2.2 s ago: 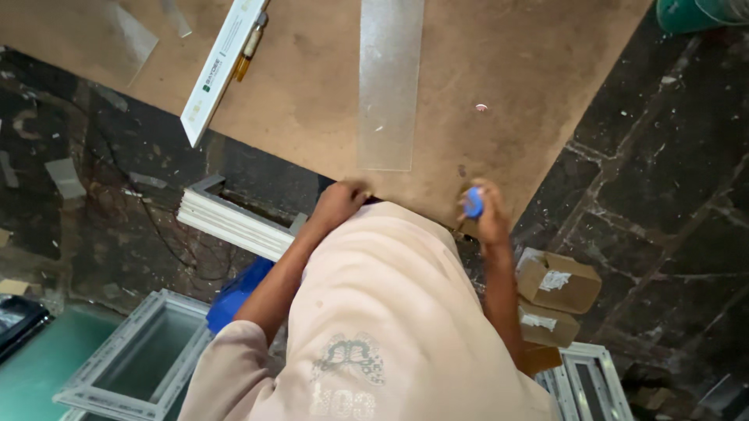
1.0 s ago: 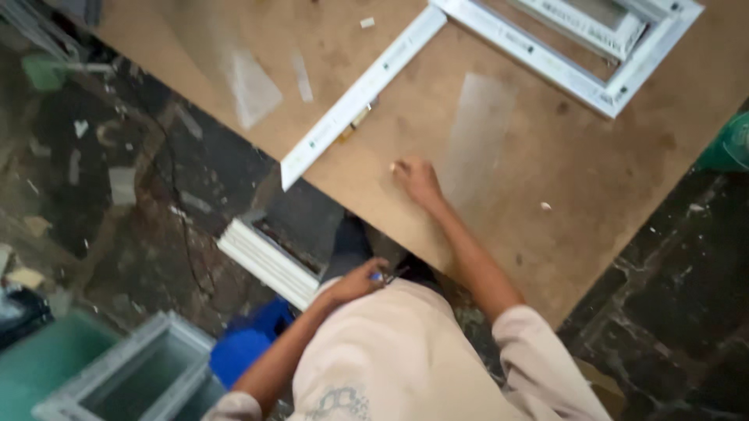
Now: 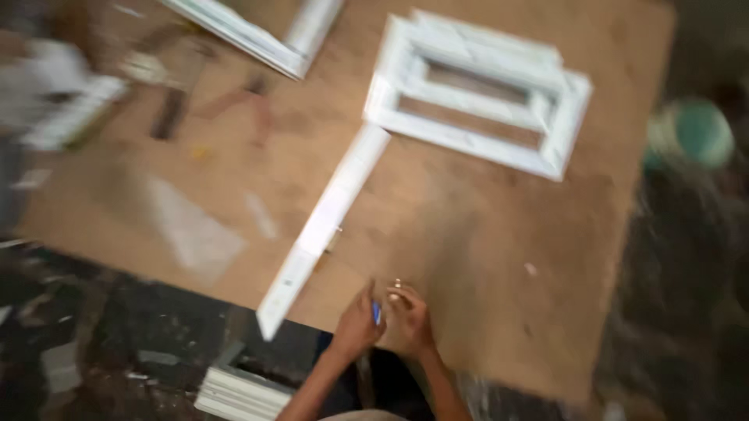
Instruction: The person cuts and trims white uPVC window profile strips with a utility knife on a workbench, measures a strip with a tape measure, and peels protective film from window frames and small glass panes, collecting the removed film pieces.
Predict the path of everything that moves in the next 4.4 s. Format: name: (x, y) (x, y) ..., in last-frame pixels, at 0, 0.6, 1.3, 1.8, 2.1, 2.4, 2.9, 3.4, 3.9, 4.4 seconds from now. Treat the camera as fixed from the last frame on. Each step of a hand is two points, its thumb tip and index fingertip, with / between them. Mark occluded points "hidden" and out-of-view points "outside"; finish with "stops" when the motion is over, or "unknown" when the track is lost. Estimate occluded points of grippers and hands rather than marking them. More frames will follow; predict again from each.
blue tape measure: (376, 312) (394, 331) (408, 324) stops
short white pencil: (398, 284) (487, 317) (490, 315) (491, 315) (494, 321) (454, 340) (448, 332) stops
left hand: (383, 317)/(369, 282) (404, 327)/(397, 315) (423, 323)/(416, 313) (423, 318)/(415, 314) (424, 319)/(412, 317) stops
right hand: (394, 298)/(389, 292) (470, 318)/(477, 317) (475, 316)/(481, 314) (477, 317)/(482, 315) (478, 323)/(484, 318) (458, 345)/(469, 331) (448, 336)/(450, 329) stops

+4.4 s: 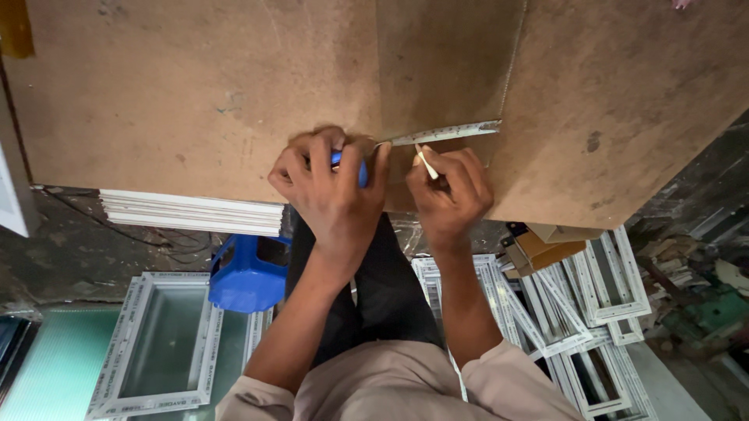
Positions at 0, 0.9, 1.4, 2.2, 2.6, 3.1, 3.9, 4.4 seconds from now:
blue tape measure: (350, 165) (350, 173) outside outside outside outside outside outside
short white pencil: (426, 163) (479, 163) outside outside outside outside outside outside
left hand: (385, 145)/(364, 147) (384, 155)/(363, 156) outside outside outside outside outside outside
right hand: (422, 160)/(427, 156) (468, 162)/(473, 155) (546, 15)/outside outside outside outside outside outside

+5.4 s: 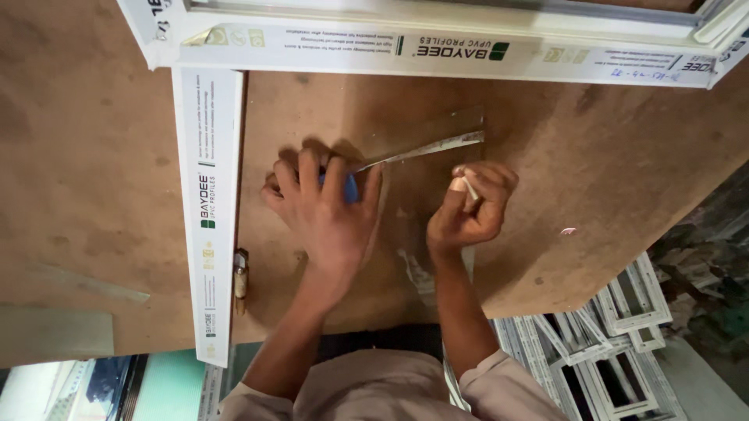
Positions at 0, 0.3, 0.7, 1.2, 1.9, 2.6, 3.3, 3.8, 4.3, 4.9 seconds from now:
blue tape measure: (341, 186) (341, 192) (343, 192) (306, 166) (296, 281) (258, 303) (207, 333) stops
long rectangular glass pane: (424, 199) (424, 199) (424, 199) (424, 199) (424, 199) (428, 218) (480, 243) (480, 267) (486, 280) (492, 274)
white mitred uPVC profile strip: (209, 208) (209, 208) (209, 208) (209, 208) (209, 208) (171, 210) (168, 256) (220, 381) (280, 365) (304, 315)
glass cutter with amber handle: (241, 281) (241, 281) (241, 281) (241, 281) (237, 285) (449, 277) (452, 296) (477, 305) (485, 304) (466, 263)
short white pencil: (469, 186) (471, 175) (472, 173) (448, 213) (334, 220) stops
left hand: (377, 167)/(348, 161) (378, 173)/(346, 164) (377, 171)/(351, 166) (343, 166)/(324, 167) (315, 283)/(300, 270) (218, 274)/(161, 275) (200, 308)/(131, 315) (272, 407)/(241, 416) (307, 415)/(275, 418) (306, 390)/(270, 385)
right hand: (461, 178)/(466, 174) (469, 172)/(472, 165) (470, 170)/(474, 163) (443, 202)/(454, 183) (245, 240)/(269, 223) (436, 234)/(451, 220) (438, 260)/(459, 243) (465, 270)/(458, 256) (467, 269)/(453, 255) (454, 221)/(462, 203)

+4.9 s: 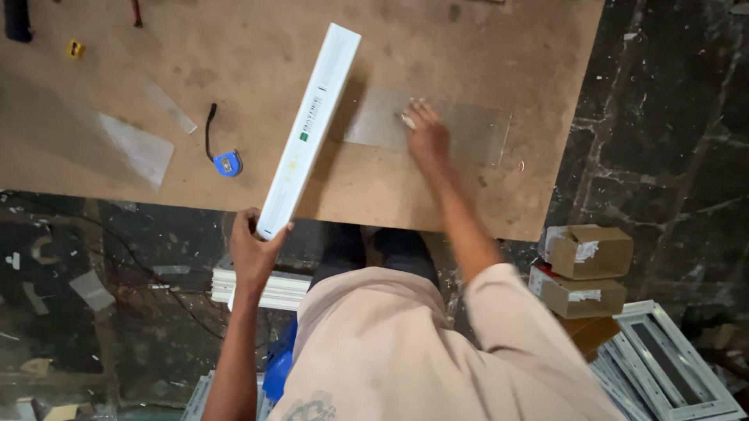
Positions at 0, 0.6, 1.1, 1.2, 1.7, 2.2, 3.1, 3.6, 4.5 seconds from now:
long rectangular glass pane: (426, 125) (411, 118) (410, 136) (421, 129) stops
white mitred uPVC profile strip: (297, 152) (308, 213) (369, 164) (380, 150) (405, 130) (403, 147) stops
glass cutter with amber handle: (408, 120) (429, 145) (410, 148) (427, 149) (462, 230) (461, 222) (458, 221) (456, 221) (473, 222)
left hand: (289, 226)/(262, 218) (317, 271)/(293, 267) (381, 197)/(349, 191) (396, 180)/(365, 174) (419, 160)/(402, 137) (414, 152)/(395, 119) (411, 149)/(396, 118) (410, 150)/(393, 120) (431, 194)/(406, 132)
right hand: (407, 122)/(411, 109) (419, 139)/(411, 126) (405, 145)/(406, 129) (418, 148)/(422, 133) (436, 244)/(456, 216) (445, 245)/(459, 219) (442, 245)/(456, 218) (441, 246)/(455, 219) (476, 233)/(469, 222)

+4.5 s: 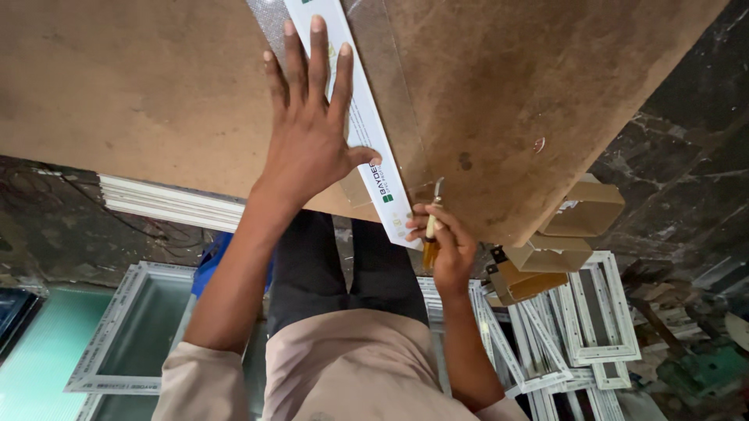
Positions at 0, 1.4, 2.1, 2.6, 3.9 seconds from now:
right hand: (437, 226)/(432, 206) (416, 218)/(420, 197) (423, 225)/(424, 196) (425, 225)/(424, 199) (416, 221)/(418, 189)

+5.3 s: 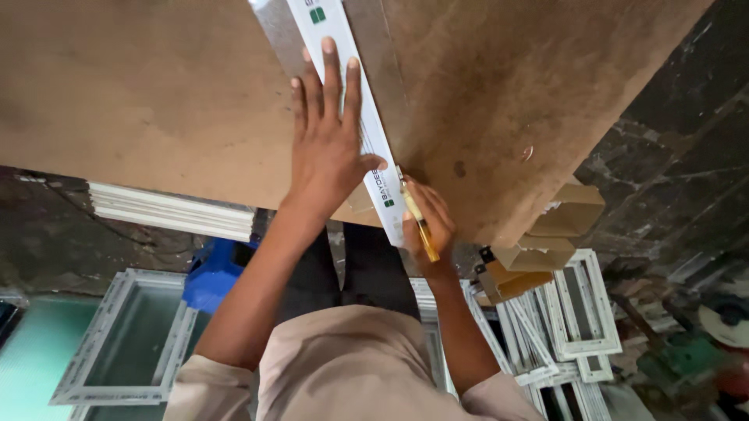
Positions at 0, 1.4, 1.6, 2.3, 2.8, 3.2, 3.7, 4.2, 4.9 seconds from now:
long rectangular glass pane: (349, 76) (349, 76) (349, 76) (349, 76) (349, 76) (349, 76) (349, 76) (311, 85) (317, 123)
white mitred uPVC profile strip: (339, 76) outside outside (252, 34) (317, 116) (346, 146) (440, 239) (456, 279) (456, 279)
glass cutter with amber handle: (417, 214) outside outside (389, 111) (411, 213) (418, 234) (431, 248) (417, 243) (393, 234)
left hand: (382, 166)/(348, 61) (388, 167)/(357, 65) (384, 164)/(356, 64) (386, 152)/(355, 57) (385, 161)/(344, 54) (383, 154)/(340, 47) (429, 106)/(395, 16) (368, 173)/(331, 127) (360, 185)/(326, 141)
right hand: (409, 211)/(411, 181) outside outside (376, 101)/(379, 69) (402, 206)/(406, 178) (409, 228)/(414, 204) (415, 252)/(426, 226) (430, 222)/(396, 229) (398, 210)/(379, 220)

